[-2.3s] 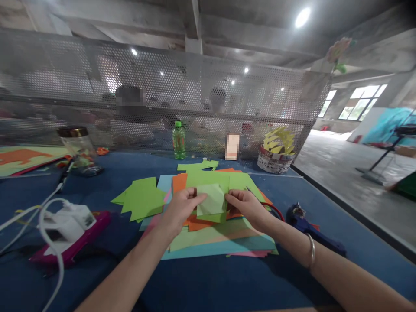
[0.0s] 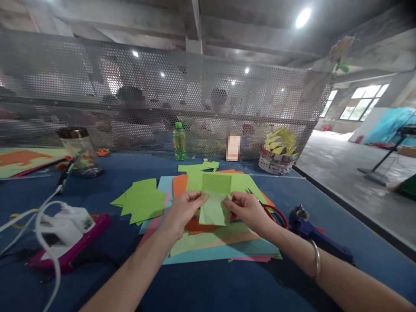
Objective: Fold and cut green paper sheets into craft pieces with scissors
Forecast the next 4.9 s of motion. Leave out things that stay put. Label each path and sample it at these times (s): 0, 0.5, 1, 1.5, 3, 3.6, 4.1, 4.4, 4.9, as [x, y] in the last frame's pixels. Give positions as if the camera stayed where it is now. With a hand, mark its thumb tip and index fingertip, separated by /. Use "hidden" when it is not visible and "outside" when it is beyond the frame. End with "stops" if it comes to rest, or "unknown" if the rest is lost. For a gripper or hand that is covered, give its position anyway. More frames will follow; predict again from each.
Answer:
right hand: [223, 201]/[230, 210] [223, 203]/[236, 212] [225, 198]/[229, 210] [225, 198]/[229, 209] [218, 213]/[228, 218] [218, 214]/[229, 219] [218, 216]/[228, 219] stops

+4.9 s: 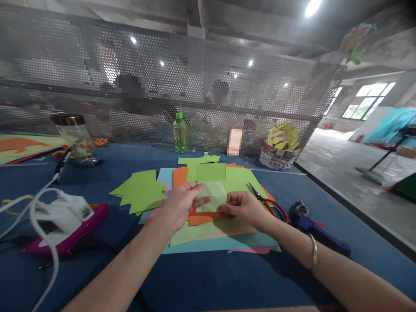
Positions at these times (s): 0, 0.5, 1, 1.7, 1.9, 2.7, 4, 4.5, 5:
pale green paper template square: [212, 196] [212, 196] [212, 196] [213, 194] [210, 192] [206, 193] [201, 197] [211, 208] [211, 209]
small bright green paper piece: [211, 176] [212, 176] [212, 176] [213, 175] [209, 172] [208, 173] [207, 178] [219, 189] [219, 188]
yellow-handled scissors: [263, 201] [263, 201] [263, 201] [263, 201] [263, 201] [263, 191] [258, 210] [256, 216] [256, 217]
left hand: [205, 187]/[206, 186] [204, 188]/[206, 187] [205, 188]/[206, 186] [206, 185]/[209, 184] [203, 183]/[206, 182] [200, 184]/[201, 183] [200, 184]/[201, 187] [209, 192]/[206, 198] [209, 193]/[211, 198]
right hand: [218, 208]/[226, 212] [219, 209]/[226, 211] [218, 208]/[226, 211] [217, 206]/[222, 211] [229, 201]/[229, 202] [260, 192]/[253, 180] [249, 213]/[245, 212] [246, 223]/[244, 222] [246, 225]/[241, 225]

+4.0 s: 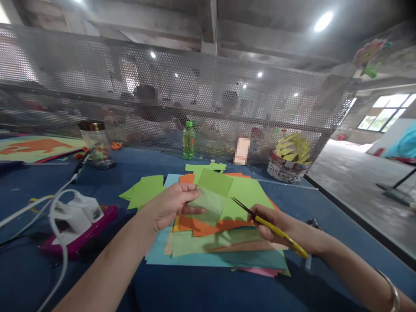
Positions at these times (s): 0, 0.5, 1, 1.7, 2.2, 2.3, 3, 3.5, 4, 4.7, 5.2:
pale green paper template square: [207, 207] [216, 219] [217, 221] [217, 221] [216, 220] [216, 220] [219, 223] [220, 225] [222, 229] [224, 231] [225, 230]
small bright green paper piece: [214, 187] [225, 200] [226, 199] [226, 199] [226, 199] [225, 199] [229, 203] [229, 205] [229, 205] [229, 206] [232, 208]
yellow-handled scissors: [266, 226] [265, 234] [265, 235] [265, 236] [262, 236] [262, 236] [260, 243] [260, 243] [257, 245] [254, 246] [253, 247]
left hand: [206, 193]/[207, 196] [215, 203]/[212, 209] [215, 204]/[217, 209] [215, 204]/[219, 209] [215, 204]/[218, 209] [215, 204]/[218, 210] [218, 208]/[221, 215] [219, 210]/[222, 219] [222, 213]/[224, 224] [225, 215]/[230, 224] [225, 216]/[227, 225]
right hand: [256, 229]/[252, 226] [253, 240]/[251, 238] [253, 242]/[247, 241] [252, 242]/[251, 245] [246, 244]/[251, 247] [245, 244]/[251, 247] [246, 251]/[251, 251] [243, 247]/[253, 253] [242, 252]/[250, 252] [239, 251]/[251, 249] [237, 252]/[251, 248]

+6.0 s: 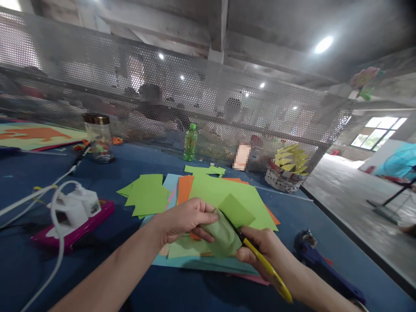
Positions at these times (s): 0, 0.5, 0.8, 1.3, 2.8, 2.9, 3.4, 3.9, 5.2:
pale green paper template square: [223, 236] [222, 241] [222, 242] [222, 241] [217, 218] [213, 207] [219, 217] [218, 217] [231, 205]
small bright green paper piece: [233, 213] [233, 217] [234, 217] [224, 238] [217, 218] [214, 208] [217, 217] [214, 214] [213, 212]
green paper offcut strip: hidden hidden hidden [233, 215] [243, 260] [243, 260] [238, 252] [220, 164] [217, 171]
yellow-handled scissors: [254, 251] [252, 253] [252, 253] [251, 252] [259, 225] [260, 227] [258, 232] stops
left hand: [226, 220]/[228, 230] [225, 224]/[228, 234] [226, 225]/[227, 236] [226, 226]/[228, 237] [215, 201]/[220, 207] [209, 193]/[214, 195] [215, 198]/[217, 202] [214, 199]/[218, 204] [215, 199]/[212, 204]
right hand: [236, 253]/[251, 257] [236, 257]/[250, 259] [233, 256]/[248, 258] [229, 258]/[249, 258] [256, 222]/[256, 219] [260, 222]/[258, 220] [250, 269]/[250, 260] [221, 169]/[222, 167] [234, 199]/[240, 209]

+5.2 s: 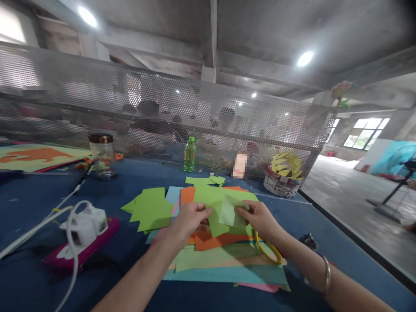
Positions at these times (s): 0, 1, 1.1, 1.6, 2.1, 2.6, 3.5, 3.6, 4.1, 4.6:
pale green paper template square: [233, 213] [232, 220] [236, 224] [256, 241] [257, 241] [260, 228] [230, 247] [229, 246] [233, 251] [223, 236]
small bright green paper piece: [217, 221] [147, 209] [145, 210] [141, 225] [134, 219] [135, 224] stops
yellow-handled scissors: [264, 247] [264, 247] [264, 247] [264, 247] [264, 247] [262, 241] [260, 234] [261, 236] [262, 220] [279, 223]
red-handled scissors: [274, 242] [274, 242] [274, 242] [274, 242] [274, 242] [274, 242] [267, 232] [267, 233] [268, 216] [282, 219]
left hand: [218, 208]/[215, 214] [167, 206]/[170, 190] [173, 210]/[180, 197] [159, 206]/[164, 200] [144, 226]/[157, 218] [214, 216]/[212, 211] [226, 234]/[221, 241] [226, 235]/[224, 240] [230, 234]/[226, 241] [223, 216]/[220, 225]
right hand: [235, 208]/[242, 216] [231, 215]/[239, 221] [236, 218]/[245, 226] [258, 234]/[261, 245] [261, 232]/[267, 244] [264, 223]/[262, 225] [269, 241]/[261, 229] [272, 243]/[260, 228] [270, 223]/[263, 215] [284, 221]/[281, 219]

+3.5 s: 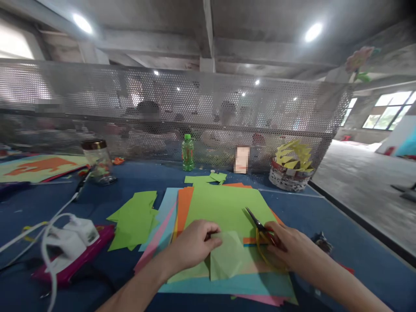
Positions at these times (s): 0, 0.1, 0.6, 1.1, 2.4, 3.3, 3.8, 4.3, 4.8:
pale green paper template square: [227, 255] [226, 254] [229, 260] [218, 244] [195, 199] [206, 235] [205, 237] stops
yellow-handled scissors: [263, 237] [264, 240] [265, 221] [286, 223] stops
red-handled scissors: [270, 235] [271, 236] [271, 217] [289, 218] [297, 224] stops
large bright green paper sheet: [228, 209] [228, 209] [228, 209] [228, 209] [223, 218] [234, 220] stops
left hand: [222, 240]/[217, 248] [222, 241]/[220, 247] [225, 241]/[222, 248] [216, 222]/[214, 231] [190, 189]/[191, 197] [202, 220]/[200, 227] [204, 224]/[202, 229] [201, 238]/[203, 228] [201, 233]/[193, 233]
right hand: [273, 244]/[265, 231] [277, 246]/[263, 230] [275, 224]/[267, 214] [291, 220]/[288, 218] [239, 242]/[223, 226] [252, 247]/[232, 229] [219, 255]/[208, 243] [224, 260]/[209, 242] [228, 259]/[219, 257]

